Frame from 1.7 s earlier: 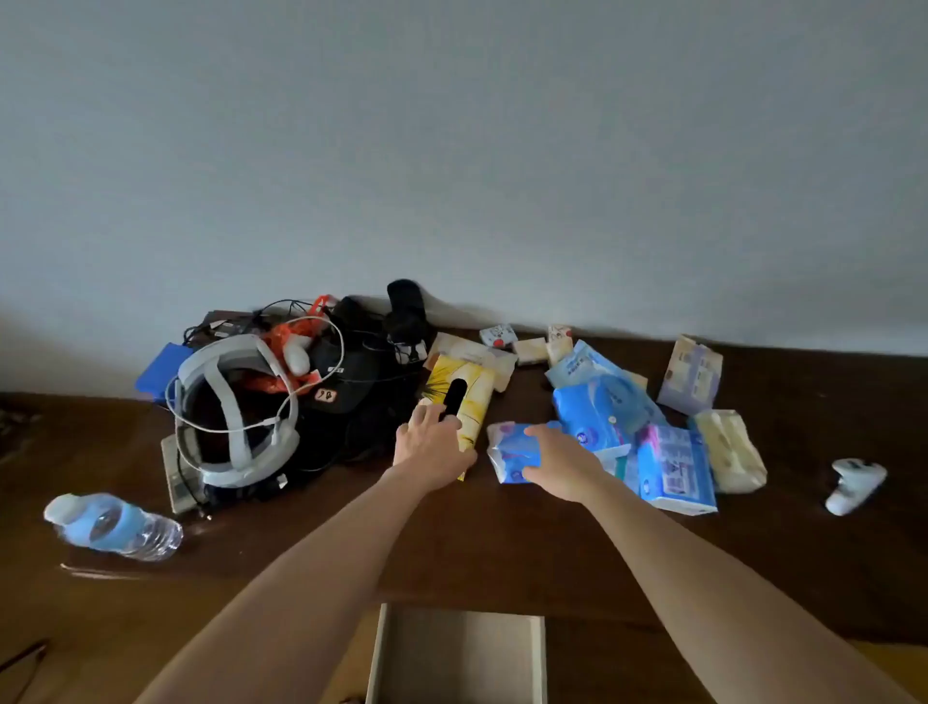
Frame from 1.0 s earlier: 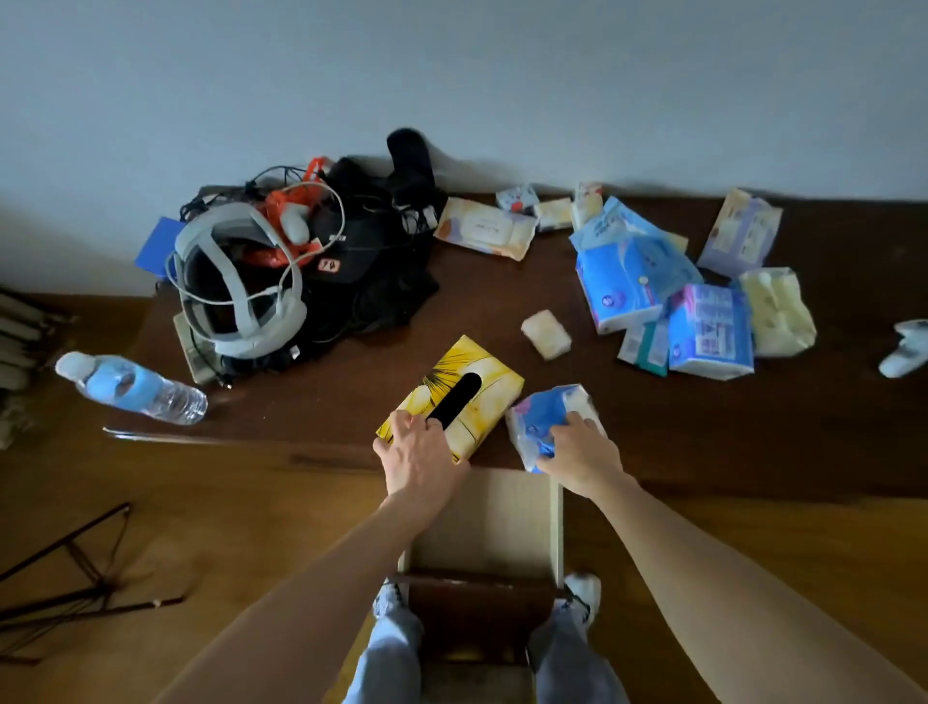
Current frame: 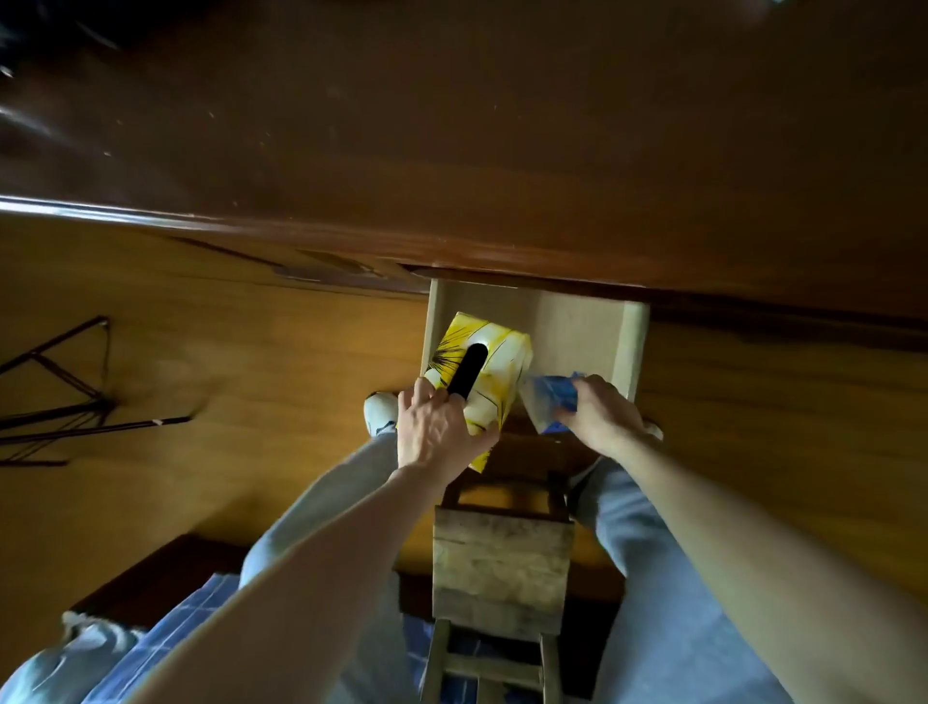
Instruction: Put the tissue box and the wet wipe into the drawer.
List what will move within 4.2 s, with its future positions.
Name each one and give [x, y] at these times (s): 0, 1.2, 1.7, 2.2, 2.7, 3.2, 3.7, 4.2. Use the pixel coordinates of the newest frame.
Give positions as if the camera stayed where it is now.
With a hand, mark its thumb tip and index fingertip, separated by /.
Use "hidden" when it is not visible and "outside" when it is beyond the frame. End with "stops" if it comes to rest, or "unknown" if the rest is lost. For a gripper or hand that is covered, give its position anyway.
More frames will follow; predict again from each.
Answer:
crumpled opened blue tissue pack: [552, 402] [546, 407] [549, 409] [549, 409] [549, 409] [552, 403] [508, 406] [506, 406]
left hand: [493, 423]/[456, 421] [492, 396]/[462, 376] [452, 360]/[440, 339] [426, 357]/[426, 373] [450, 392]/[425, 363] [471, 367]/[471, 340] [479, 374]/[471, 340] [478, 376]/[471, 340]
right hand: [552, 407]/[566, 391] [557, 407]/[556, 393] [510, 371]/[528, 354] [462, 369]/[497, 343] [477, 353]/[482, 323] [551, 379]/[575, 348] [505, 379]/[505, 352] [513, 371]/[523, 356]

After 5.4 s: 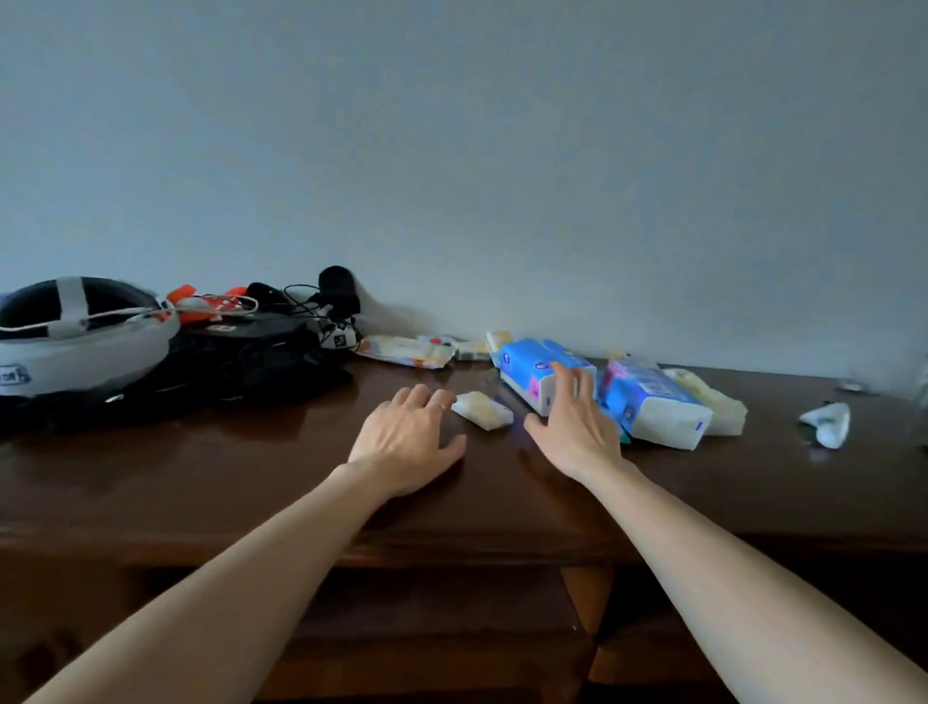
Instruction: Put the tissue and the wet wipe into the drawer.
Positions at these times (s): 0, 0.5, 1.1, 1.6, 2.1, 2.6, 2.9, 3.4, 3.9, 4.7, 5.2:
small white pocket tissue pack: [483, 411] [482, 412] [316, 677] outside outside outside outside outside outside outside outside
blue soft tissue pack: [539, 373] [532, 367] [470, 611] outside outside outside outside outside outside outside outside
left hand: [466, 437]/[454, 395] [489, 422]/[475, 399] [310, 650]/[326, 648] outside outside outside outside outside outside outside outside
right hand: [529, 412]/[553, 369] [524, 387]/[559, 358] [471, 698]/[534, 597] outside outside outside outside outside outside outside outside

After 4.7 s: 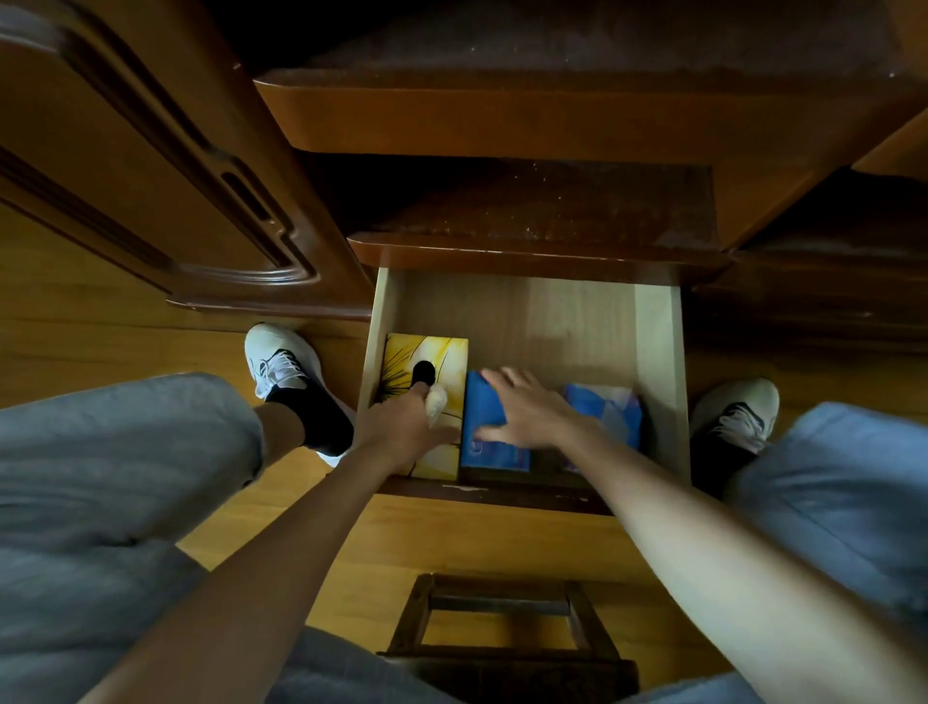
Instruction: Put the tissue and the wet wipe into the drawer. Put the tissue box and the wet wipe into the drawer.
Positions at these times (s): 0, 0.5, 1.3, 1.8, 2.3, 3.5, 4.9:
small white pocket tissue pack: [436, 402] [462, 375] [458, 367] [421, 315] [413, 318] hidden hidden
left hand: [463, 424]/[427, 383] [467, 404]/[444, 355] [440, 355]/[435, 335] [370, 346]/[363, 327] [371, 346]/[360, 324] unknown
right hand: [476, 440]/[483, 367] [487, 364]/[482, 355] [470, 362]/[474, 359] [447, 305]/[445, 290] [435, 319]/[442, 307] unknown

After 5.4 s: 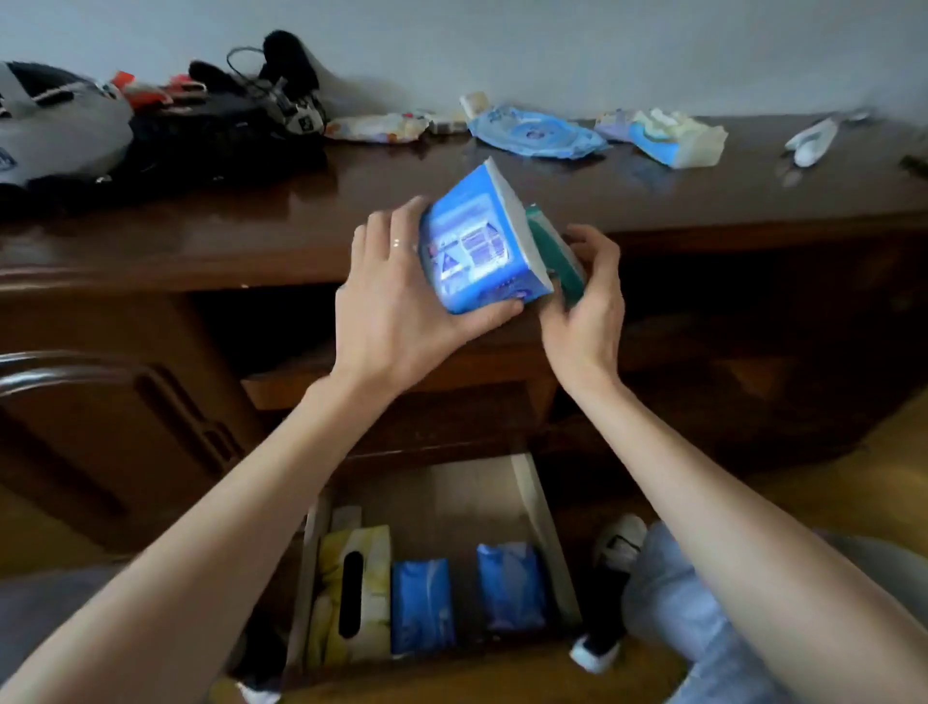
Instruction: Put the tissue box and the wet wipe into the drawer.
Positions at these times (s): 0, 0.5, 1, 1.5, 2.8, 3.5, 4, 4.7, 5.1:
crumpled opened blue tissue pack: [512, 586] [512, 586] [512, 586] [512, 586] [512, 586] [424, 581] [425, 592] stops
blue soft tissue pack with purple label: [481, 241] [435, 523] [443, 537] [414, 514] stops
small teal and white wet wipe packet: [555, 254] [464, 477] [474, 495] [441, 481] [488, 550] [471, 523] [478, 587] [508, 590] [516, 586]
left hand: [516, 298]/[424, 207] [409, 492]/[441, 512] [373, 522]/[371, 533] [376, 597]/[376, 559] [384, 590]/[375, 561] [425, 566]/[406, 560] [403, 619]/[377, 555] [393, 628]/[368, 564] [399, 544]/[384, 521]
right hand: [543, 284]/[570, 240] [449, 500]/[450, 491] [442, 529]/[469, 505] [417, 504]/[451, 488] [499, 559]/[504, 555] [480, 534]/[476, 530] [487, 625]/[487, 604] [526, 600]/[523, 562] [490, 540]/[496, 538]

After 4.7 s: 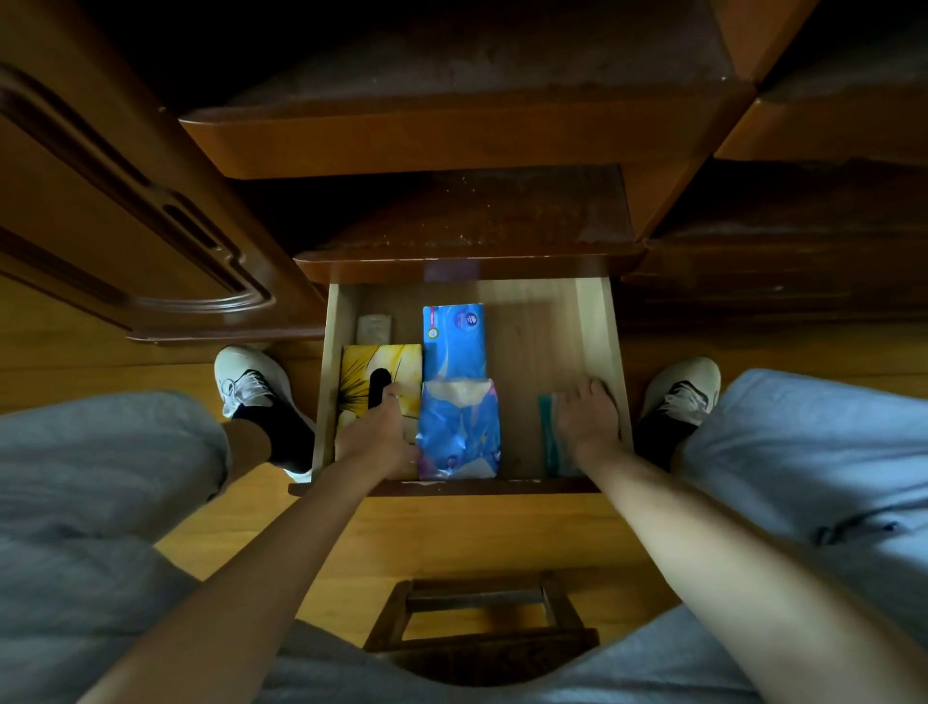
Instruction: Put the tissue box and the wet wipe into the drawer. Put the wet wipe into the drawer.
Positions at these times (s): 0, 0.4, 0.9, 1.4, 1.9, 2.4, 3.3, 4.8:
small teal and white wet wipe packet: [558, 434] [578, 456] stops
large light blue wet wipe pack: hidden hidden outside outside outside outside outside [438, 371]
cream and orange wet wipe pack: hidden hidden outside outside outside outside outside [445, 353]
left hand: [424, 450]/[397, 383] [433, 375]/[415, 344] outside outside outside outside outside [450, 340]/[383, 297]
right hand: [570, 435]/[573, 396] [544, 379]/[552, 377] outside outside outside outside outside [551, 402]/[546, 402]

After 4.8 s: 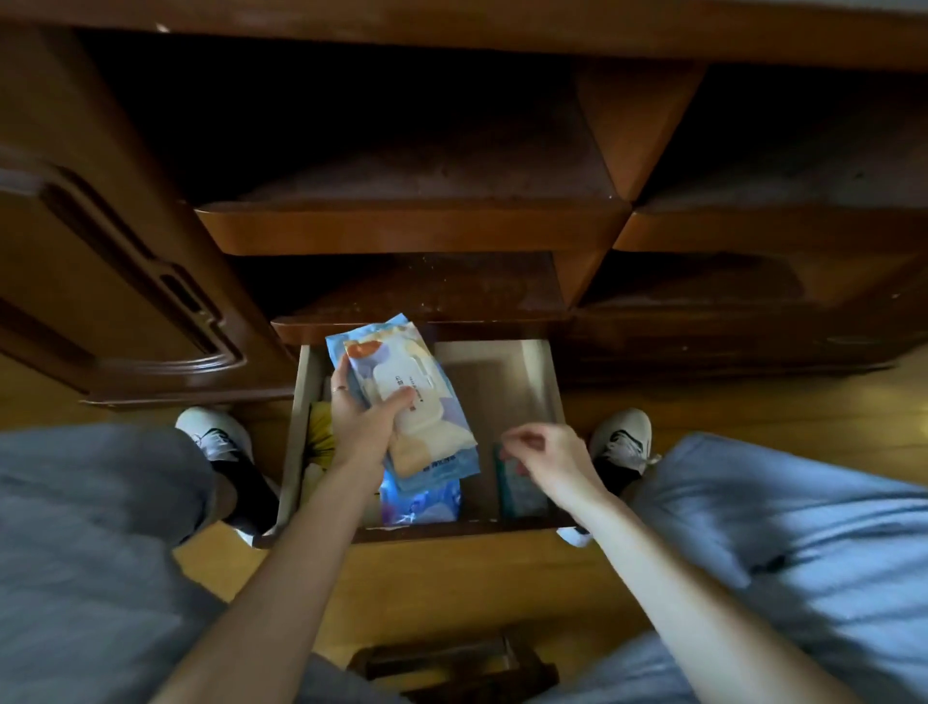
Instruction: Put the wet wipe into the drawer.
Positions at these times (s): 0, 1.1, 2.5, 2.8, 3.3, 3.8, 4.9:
small teal and white wet wipe packet: [519, 486] [615, 401] [517, 472] [517, 482] hidden hidden hidden
large light blue wet wipe pack: [406, 411] [513, 421] [493, 416] [493, 416] [493, 416] hidden hidden
cream and orange wet wipe pack: [410, 399] [515, 422] [508, 421] [508, 421] [508, 421] hidden hidden
left hand: [414, 389]/[356, 353] [514, 419]/[481, 370] [496, 452]/[498, 469] [505, 436]/[509, 443] outside outside outside
right hand: [503, 441]/[498, 442] [624, 392]/[633, 388] [523, 438]/[518, 416] [523, 432]/[513, 411] outside outside outside

